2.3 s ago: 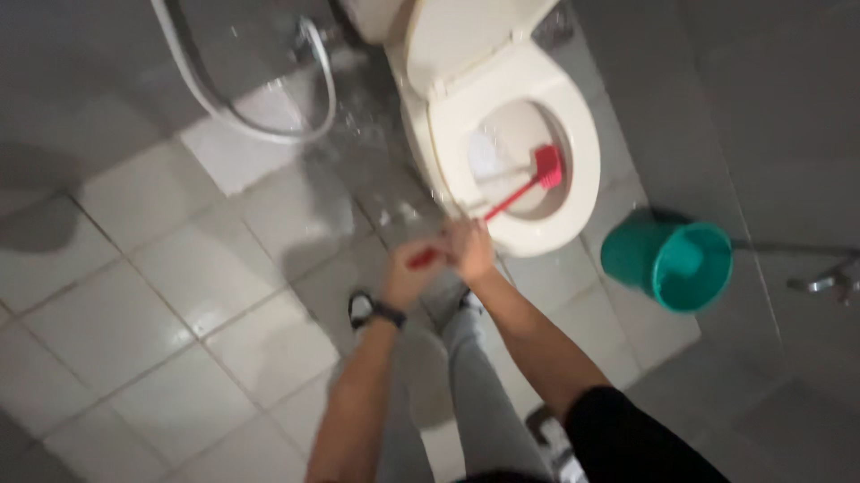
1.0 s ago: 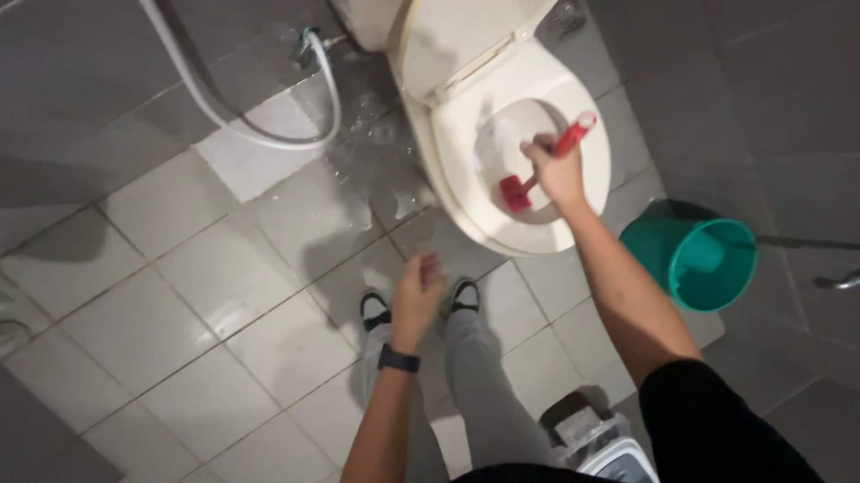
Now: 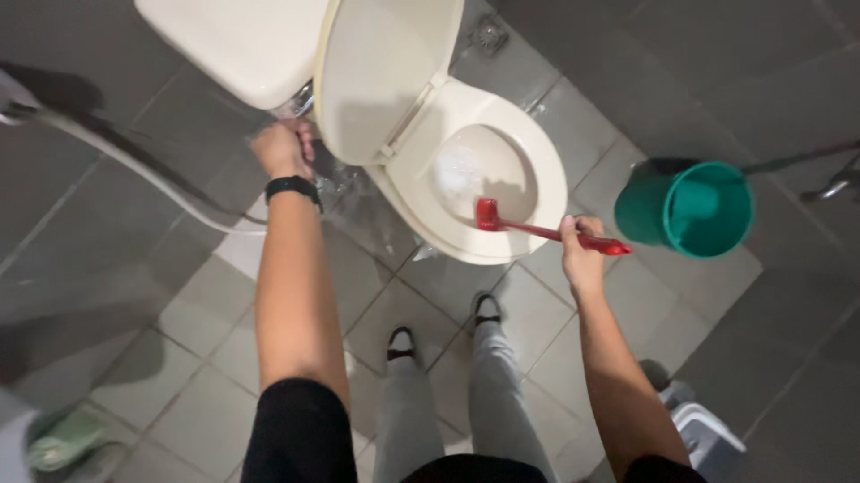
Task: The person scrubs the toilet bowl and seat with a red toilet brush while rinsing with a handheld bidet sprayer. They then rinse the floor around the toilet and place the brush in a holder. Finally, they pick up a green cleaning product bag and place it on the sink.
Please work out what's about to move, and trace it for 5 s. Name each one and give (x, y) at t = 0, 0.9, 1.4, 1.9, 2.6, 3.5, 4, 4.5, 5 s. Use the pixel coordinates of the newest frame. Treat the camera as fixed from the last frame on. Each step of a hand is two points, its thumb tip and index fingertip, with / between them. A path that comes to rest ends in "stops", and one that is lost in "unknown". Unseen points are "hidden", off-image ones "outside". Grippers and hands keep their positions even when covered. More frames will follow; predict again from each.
red toilet brush: (544, 232) (525, 274) (529, 266) (492, 262) (475, 279) (473, 285) (458, 299) (462, 296) (457, 303)
white handheld bidet sprayer with hose: (13, 99) (13, 99) (13, 99) (13, 99) (13, 99) (13, 99) (13, 99) outside outside
left hand: (300, 119)/(307, 123) (327, 201)/(339, 207) (351, 283)/(360, 282) (325, 292)/(336, 292) (296, 301)/(306, 303) (298, 306)/(311, 306) (290, 308)/(302, 307) (15, 81)/outside outside
right hand: (569, 220)/(568, 229) (544, 300)/(540, 292) (543, 293)/(533, 303) (502, 315)/(498, 323) (481, 323)/(471, 344) (476, 327)/(456, 343) (463, 342)/(447, 354) (464, 323)/(451, 336) (457, 325)/(444, 339)

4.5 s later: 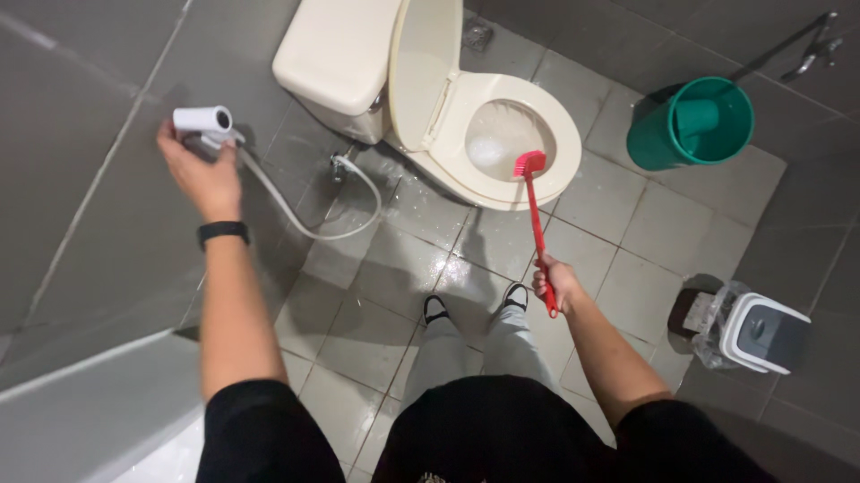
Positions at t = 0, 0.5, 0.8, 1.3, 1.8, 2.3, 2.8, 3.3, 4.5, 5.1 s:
red toilet brush: (537, 231) (535, 237) (533, 233) (537, 237) (542, 238) (542, 233) (552, 220) (500, 191) (552, 202) (525, 186)
white handheld bidet sprayer with hose: (204, 125) (206, 130) (234, 122) (473, 194) (506, 206) (516, 209) (477, 205) (470, 208) (490, 211) (483, 214)
left hand: (230, 139)/(168, 121) (228, 136)/(196, 137) (267, 139)/(225, 120) (491, 220)/(458, 207) (521, 222)/(488, 215) (527, 224)/(499, 219) (489, 213)/(466, 214) (483, 219)/(462, 221) (504, 219)/(481, 224) (499, 225)/(476, 227)
right hand: (545, 252)/(537, 265) (540, 254)/(532, 268) (540, 253)/(534, 265) (541, 250)/(532, 264) (543, 252)/(535, 268) (548, 254)/(538, 272) (565, 244)/(559, 257) (511, 217)/(509, 225) (553, 228)/(550, 239) (542, 210)/(543, 217)

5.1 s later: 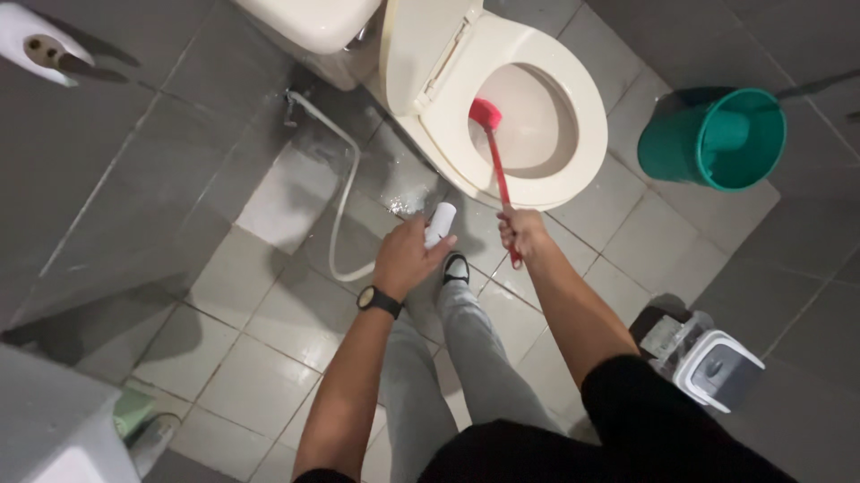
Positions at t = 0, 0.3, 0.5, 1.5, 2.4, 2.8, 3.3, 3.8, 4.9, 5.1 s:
red toilet brush: (501, 184) (521, 181) (525, 189) (575, 221) (532, 242) (353, 300) (139, 355) outside outside outside
white handheld bidet sprayer with hose: (438, 225) (430, 228) (445, 229) (516, 192) (412, 220) (290, 285) (204, 341) (175, 397) (142, 393) (165, 397)
left hand: (456, 246)/(428, 238) (447, 242)/(420, 234) (461, 247)/(437, 235) (532, 199)/(497, 212) (413, 238)/(402, 225) (299, 296)/(285, 276) (208, 347)/(184, 335) (180, 405)/(151, 394) (135, 381)/(114, 375) (171, 397)/(150, 391)
right hand: (514, 217)/(514, 226) (522, 222)/(518, 232) (519, 226)/(514, 233) (580, 268)/(575, 280) (542, 304)/(539, 319) (423, 300)/(438, 273) (280, 237)/(275, 245) (93, 381)/(82, 373) outside outside

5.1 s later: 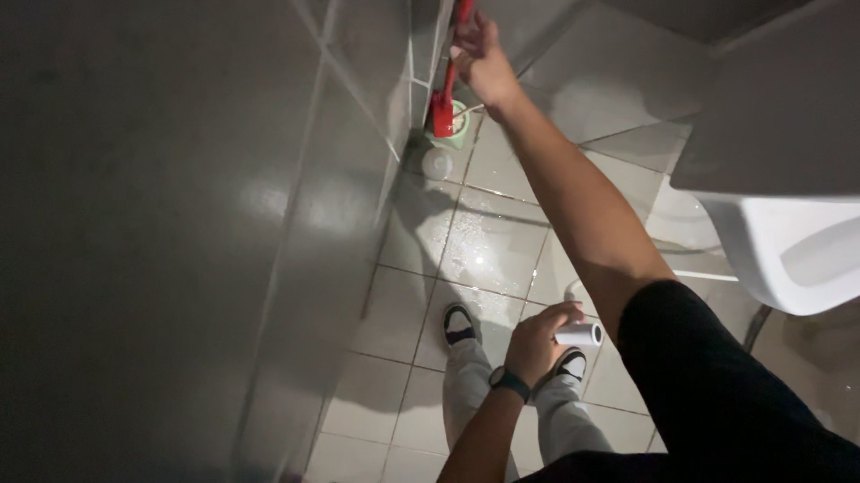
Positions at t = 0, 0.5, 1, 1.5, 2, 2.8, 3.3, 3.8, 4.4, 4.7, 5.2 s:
red toilet brush: (453, 67) (396, 4) stops
white handheld bidet sprayer with hose: (576, 334) (534, 301) (639, 385) outside outside outside outside outside outside outside outside
left hand: (573, 338)/(579, 315) (557, 310)/(543, 290) (657, 425)/(627, 400) (712, 462)/(687, 435) outside outside outside (856, 372)/(839, 373) outside outside outside
right hand: (454, 50)/(475, 13) (588, 329)/(604, 286) (625, 415)/(632, 399) outside outside outside outside outside outside outside outside

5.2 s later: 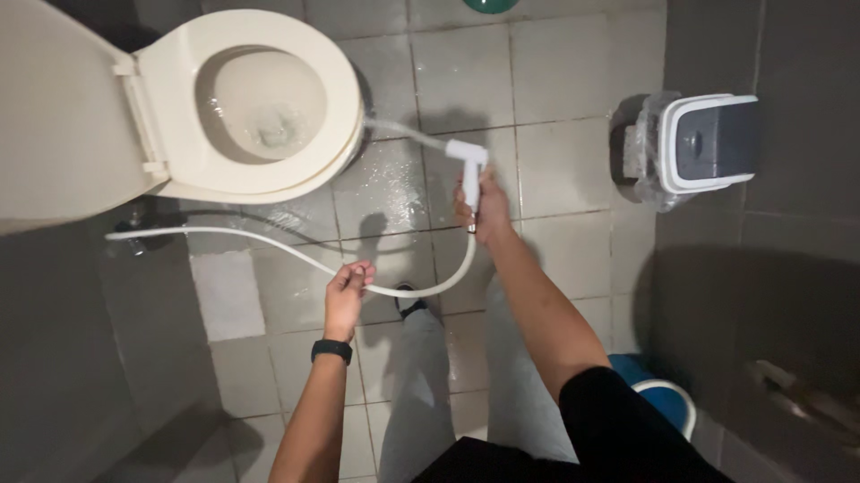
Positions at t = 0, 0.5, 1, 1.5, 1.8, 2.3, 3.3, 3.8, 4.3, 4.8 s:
white handheld bidet sprayer with hose: (470, 166) (504, 92) (489, 61) (443, 5) outside outside outside outside outside (586, 27)
left hand: (360, 270)/(369, 265) (429, 215)/(435, 211) (433, 187)/(441, 185) (416, 139)/(422, 137) (426, 117)/(433, 117) (476, 55)/(480, 58) (527, 49)/(530, 47) (554, 47)/(555, 47) (540, 71)/(540, 71) (472, 153)/(476, 150)
right hand: (492, 165)/(463, 180) (528, 86)/(498, 108) (508, 49)/(482, 78) outside/(445, 21) outside outside outside/(532, 9) outside outside (611, 24)/(575, 40)

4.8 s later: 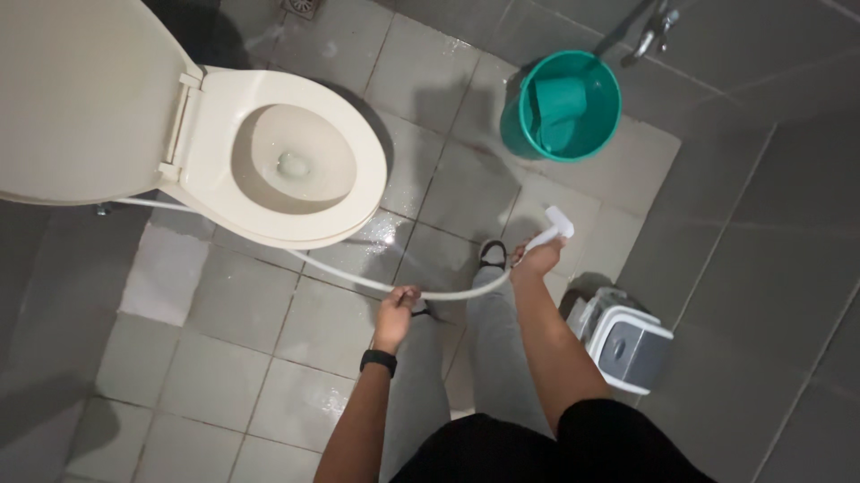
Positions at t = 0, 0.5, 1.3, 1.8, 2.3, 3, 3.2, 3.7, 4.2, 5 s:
white handheld bidet sprayer with hose: (552, 231) (557, 308) (528, 417) (445, 421) (393, 423) (166, 325) (2, 279) outside outside outside
left hand: (411, 293)/(417, 290) (404, 342)/(412, 338) (391, 445)/(395, 438) (282, 462)/(292, 454) (211, 462)/(226, 452) (62, 481)/(76, 465) outside/(26, 481) outside outside outside
right hand: (572, 240)/(540, 235) (573, 323)/(544, 309) (537, 434)/(517, 416) (454, 427)/(432, 416) (403, 430)/(382, 415) (139, 381)/(141, 364) outside outside outside outside/(23, 309)

